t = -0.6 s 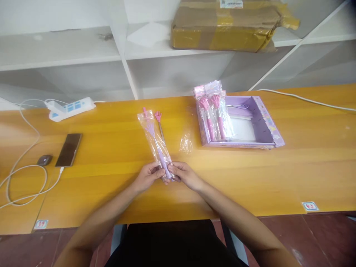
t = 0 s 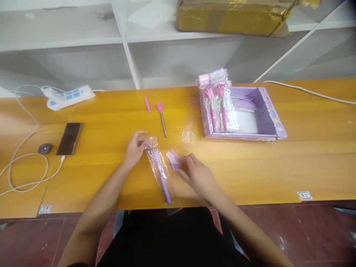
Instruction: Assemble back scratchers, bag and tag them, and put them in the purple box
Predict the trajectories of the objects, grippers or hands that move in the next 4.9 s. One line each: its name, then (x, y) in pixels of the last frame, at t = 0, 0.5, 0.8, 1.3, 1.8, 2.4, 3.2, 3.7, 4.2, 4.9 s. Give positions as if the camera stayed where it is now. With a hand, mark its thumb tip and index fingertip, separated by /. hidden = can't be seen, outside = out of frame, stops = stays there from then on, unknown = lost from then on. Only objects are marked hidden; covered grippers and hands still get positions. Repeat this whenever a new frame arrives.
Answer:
purple back scratcher in clear bag: (161, 174) (162, 177) (162, 178) (162, 177) (164, 177) (165, 175) (167, 176) (168, 177) (167, 176) (163, 178)
small purple paper tag: (174, 160) (173, 157) (173, 156) (158, 136) (156, 135) (156, 137) (157, 145) (158, 144) stops
left hand: (150, 138)/(148, 136) (150, 139)/(149, 137) (150, 140)/(152, 142) (150, 140)/(155, 138) (144, 136)/(153, 137) (145, 136)/(153, 137) (146, 138)/(155, 135) (156, 145)/(156, 133) (157, 148)/(157, 140) (158, 147)/(156, 141)
right hand: (177, 169)/(181, 166) (174, 164)/(179, 157) (174, 159)/(174, 156) (162, 133)/(164, 133) (160, 132)/(159, 133) (162, 134)/(161, 135) (161, 143)/(160, 143) (163, 138)/(158, 137) (162, 147)/(161, 150) (159, 144)/(160, 141)

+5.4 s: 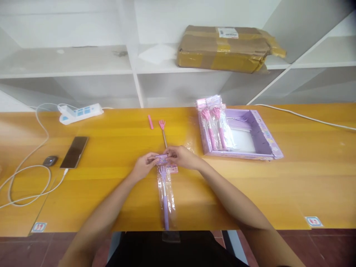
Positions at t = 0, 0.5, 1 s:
small purple paper tag: (161, 159) (159, 156) (154, 154)
left hand: (160, 160)/(159, 157) (158, 158)/(156, 154) (152, 154)/(149, 153)
right hand: (167, 159)/(164, 157) (166, 160)/(167, 163) (164, 195)/(166, 190)

